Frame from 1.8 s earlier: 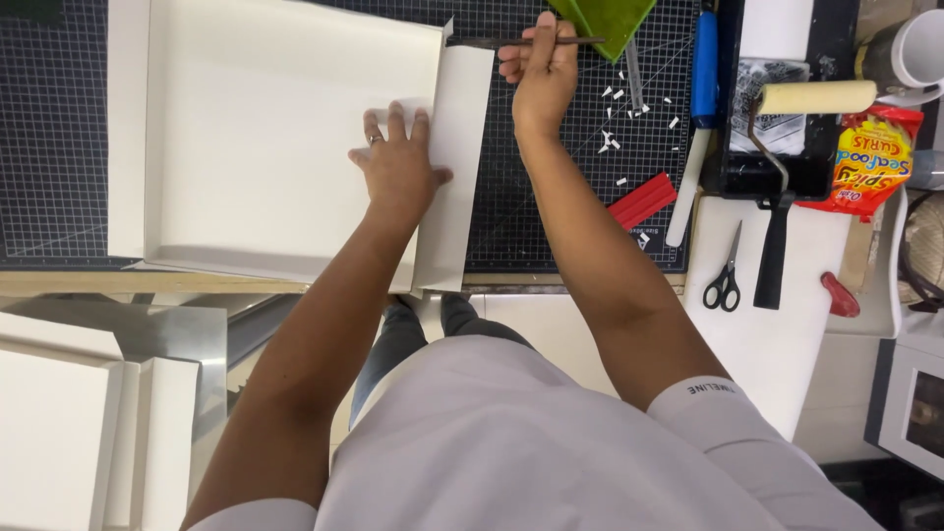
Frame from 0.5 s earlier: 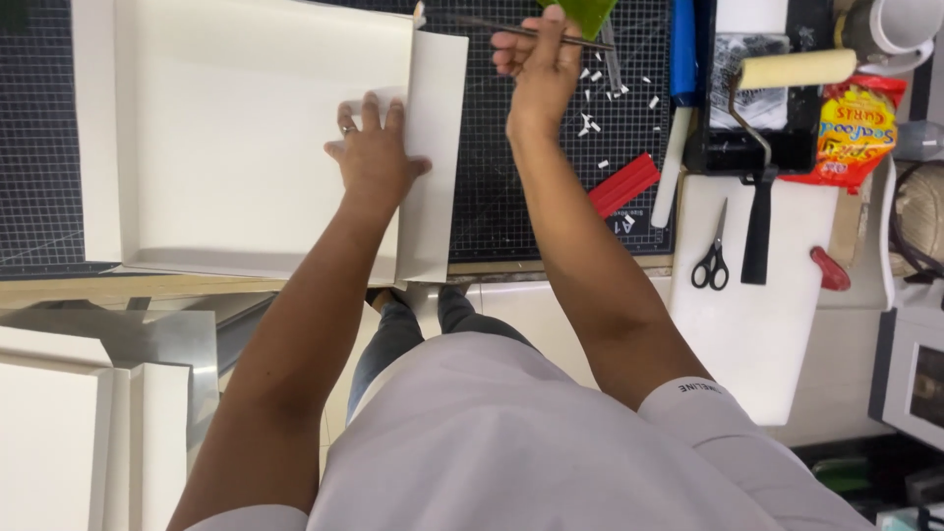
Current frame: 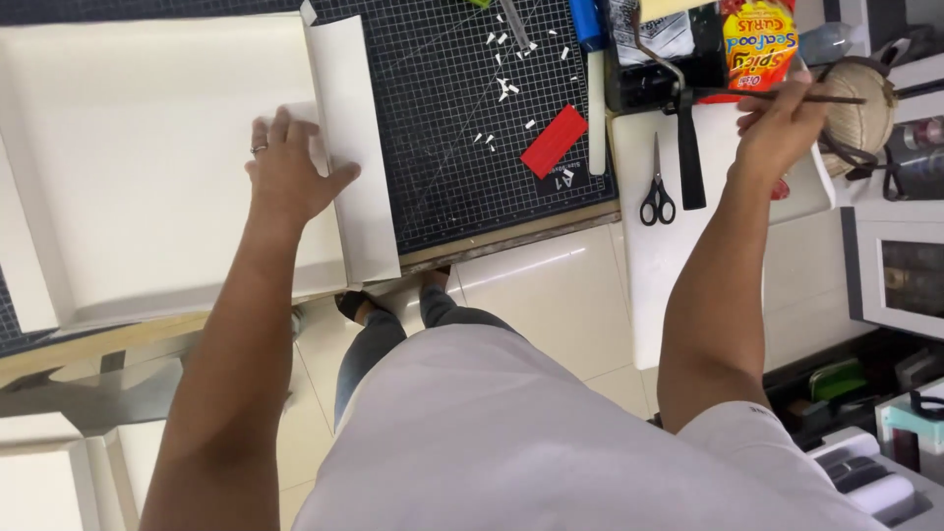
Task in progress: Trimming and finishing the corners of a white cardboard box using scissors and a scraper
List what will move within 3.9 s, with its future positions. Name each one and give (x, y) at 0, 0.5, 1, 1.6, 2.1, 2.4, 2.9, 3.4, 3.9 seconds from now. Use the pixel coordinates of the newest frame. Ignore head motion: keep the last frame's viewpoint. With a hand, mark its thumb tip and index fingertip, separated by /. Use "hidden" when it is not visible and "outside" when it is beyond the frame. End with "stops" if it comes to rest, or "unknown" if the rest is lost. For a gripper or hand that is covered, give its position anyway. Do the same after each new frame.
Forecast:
white cardboard box: (184, 165) (180, 167) (130, 183) (129, 194) (117, 182) (122, 186) (134, 183) (141, 177) (130, 191)
thin dark stick tool: (789, 97) (707, 62) stops
red plastic scraper: (555, 142) (555, 142) (526, 147) (364, 205) (387, 181) (366, 171) (384, 166) (362, 192) (371, 171)
left hand: (356, 171)/(314, 131) (322, 318)/(325, 292) (343, 217)/(324, 205) (323, 250)/(327, 208) (334, 239)/(323, 226) (357, 213)/(331, 192) (355, 194)/(332, 190) (337, 166)/(338, 200) (303, 189)/(335, 203)
right hand: (810, 75)/(779, 83) (605, 137)/(611, 151) (526, 145)/(531, 145) (355, 205)/(370, 204) (379, 186)/(387, 182) (366, 173)/(372, 174) (380, 176)/(384, 162) (364, 203)/(368, 189) (364, 181)/(373, 163)

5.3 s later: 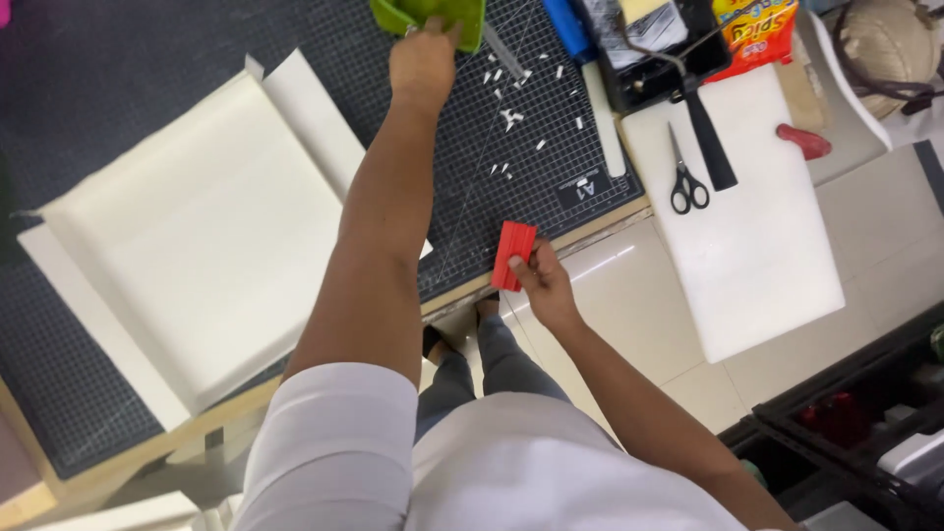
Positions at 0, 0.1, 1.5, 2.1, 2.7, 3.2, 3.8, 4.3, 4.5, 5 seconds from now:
white cardboard box: (209, 239) (209, 239) (206, 304) (206, 309) (211, 314) (214, 315) (217, 280) (214, 262) stops
red plastic scraper: (513, 255) (513, 255) (407, 284) (406, 274) (401, 282) (459, 281) (393, 245) (400, 198) (396, 184) (375, 152)
green cloth: (428, 18) (426, 8) hidden hidden hidden hidden (423, 54) stops
left hand: (435, 56)/(458, 22) (432, 50)/(437, 53) (349, 309)/(365, 276) (353, 312)/(367, 275) (358, 314)/(371, 280) (365, 327)/(380, 296) (310, 381)/(309, 333) (361, 161)/(368, 164) (361, 167)/(366, 174) (302, 207)/(317, 170)
right hand: (514, 259)/(514, 249) (514, 257)/(513, 250) (400, 293)/(403, 279) (400, 286)/(404, 273) (397, 291)/(401, 277) (450, 284)/(455, 272) (385, 244)/(391, 219) (393, 193)/(404, 184) (391, 179)/(402, 173) (372, 147)/(379, 142)

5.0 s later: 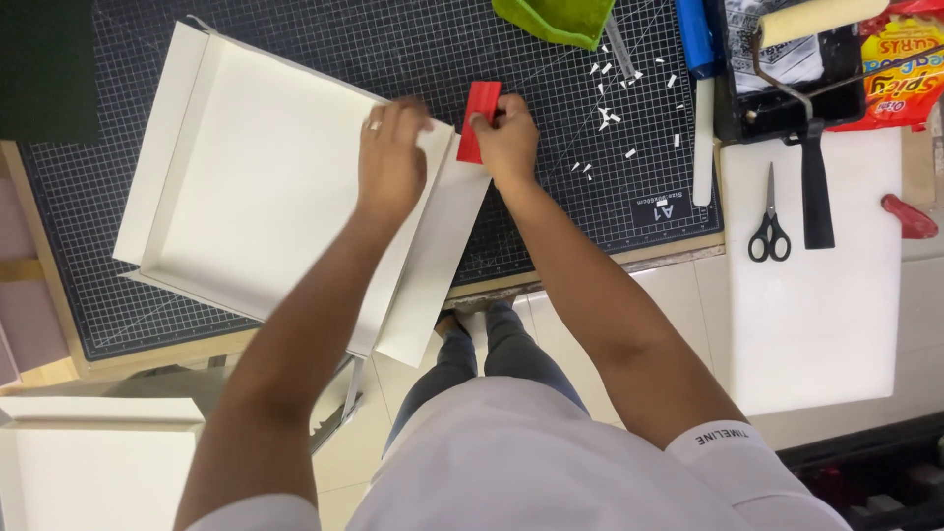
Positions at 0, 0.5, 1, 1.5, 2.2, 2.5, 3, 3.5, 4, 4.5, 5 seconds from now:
white cardboard box: (292, 192) (284, 190) (286, 189) (292, 193) (290, 192) (289, 193) (294, 196) (276, 212) (284, 209) (270, 207) (279, 216)
red plastic scraper: (478, 121) (473, 123) (471, 131) (490, 123) (478, 116) (470, 119) (496, 119) (602, 32) (549, 49) (462, 214) (468, 215)
left hand: (395, 161)/(423, 127) (435, 148)/(440, 148) (435, 150)/(444, 141) (423, 159)/(439, 151) (419, 162)/(436, 151) (423, 161)/(438, 151) (425, 154)/(436, 144) (409, 290)/(414, 267) (360, 316)/(366, 272) (437, 262)/(428, 252) (450, 238)/(441, 242)
right hand: (476, 115)/(484, 111) (471, 120)/(479, 112) (466, 129)/(481, 116) (486, 124)/(497, 120) (472, 113)/(482, 107) (467, 117)/(476, 111) (492, 110)/(506, 105) (597, 36)/(606, 26) (543, 47)/(548, 42) (461, 215)/(464, 209) (465, 214)/(467, 208)

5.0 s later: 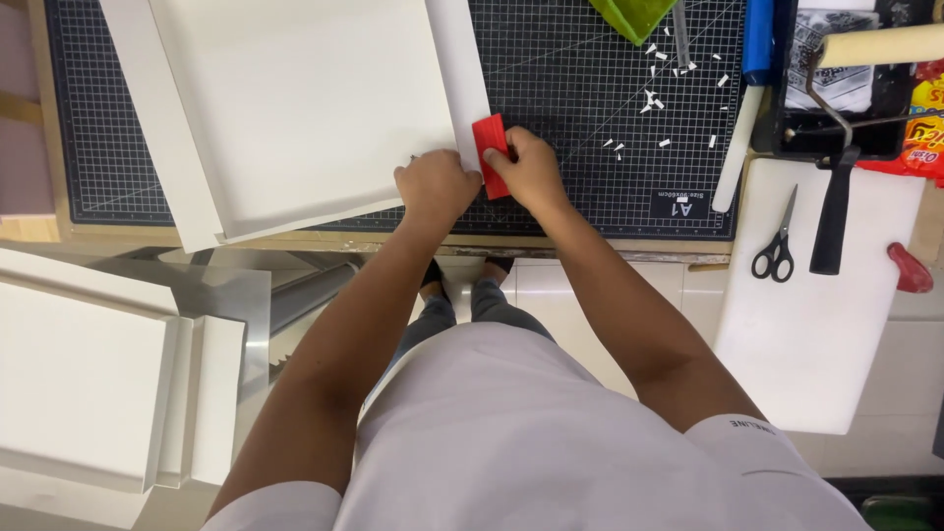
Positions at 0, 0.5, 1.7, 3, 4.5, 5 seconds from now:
white cardboard box: (302, 106) (308, 105) (313, 97) (314, 86) (284, 50) (287, 49)
red plastic scraper: (493, 155) (470, 167) (467, 149) outside outside outside
left hand: (470, 176)/(458, 179) (461, 137)/(463, 181) (464, 134)/(469, 175) outside outside outside
right hand: (491, 153)/(493, 149) (471, 170)/(474, 165) (471, 154)/(476, 145) outside outside outside

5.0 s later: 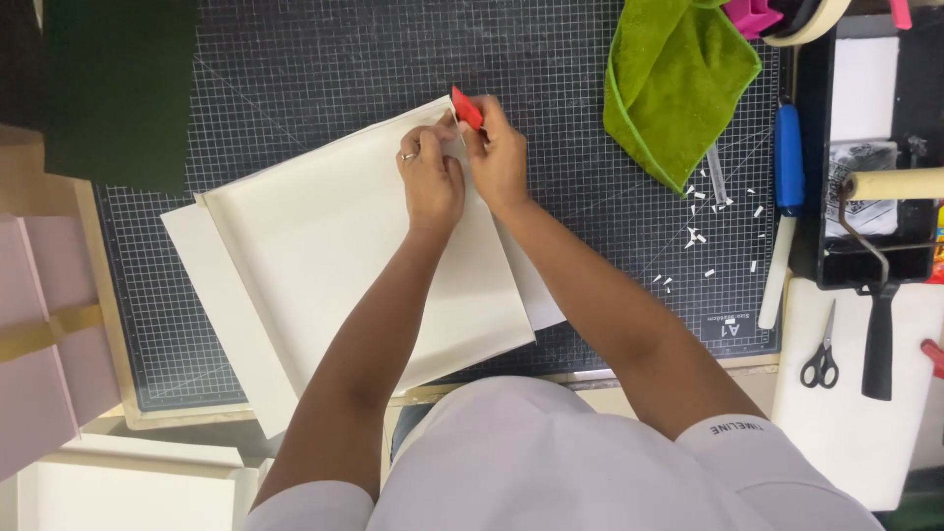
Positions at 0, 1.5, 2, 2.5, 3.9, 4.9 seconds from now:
white cardboard box: (366, 258) (396, 253) (407, 266) (396, 267) (365, 265) (366, 265)
red plastic scraper: (466, 108) (582, 285) (638, 319) stops
black-handled scissors: (823, 353) (823, 353) (823, 353) (823, 353) (587, 283) (600, 267)
left hand: (438, 173)/(452, 143) (503, 314)/(509, 301) (553, 321)/(556, 314) (541, 245)/(556, 237) (549, 282)/(575, 219) (539, 277)/(574, 213)
right hand: (467, 125)/(463, 116) (575, 291)/(577, 270) (697, 307)/(712, 285) (829, 395)/(865, 397) (606, 329)/(626, 309) (609, 305)/(609, 302)

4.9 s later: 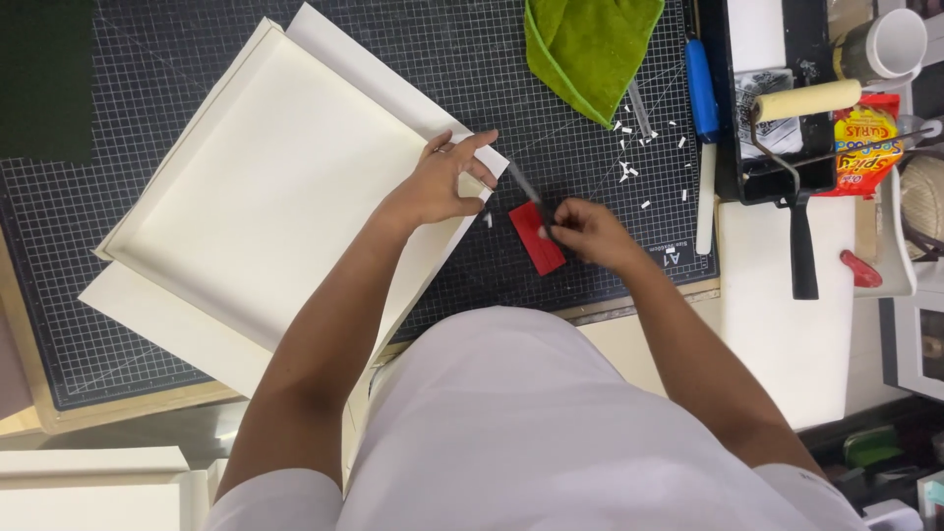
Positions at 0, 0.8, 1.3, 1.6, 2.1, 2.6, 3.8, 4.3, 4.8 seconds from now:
white cardboard box: (295, 204) (299, 202) (311, 219) (319, 233) (316, 239) (311, 216) (306, 229) (305, 228) (289, 225)
black-handled scissors: (540, 204) (583, 203) (543, 211) (522, 215) (513, 208) (564, 256) (351, 79) (374, 46) (336, 33)
left hand: (477, 207)/(501, 136) (479, 190)/(496, 185) (491, 187)/(498, 183) (498, 192)/(504, 190) (501, 201)/(507, 197) (501, 208)/(506, 207) (290, 43)/outside (293, 51)/outside (348, 110)/(310, 88)
right hand: (550, 233)/(550, 231) (583, 224)/(601, 218) (544, 233)/(561, 221) (522, 243)/(549, 218) (525, 233)/(539, 223) (547, 263)/(559, 257) (350, 105)/(384, 95) (367, 72)/(394, 79) (306, 61)/(323, 61)

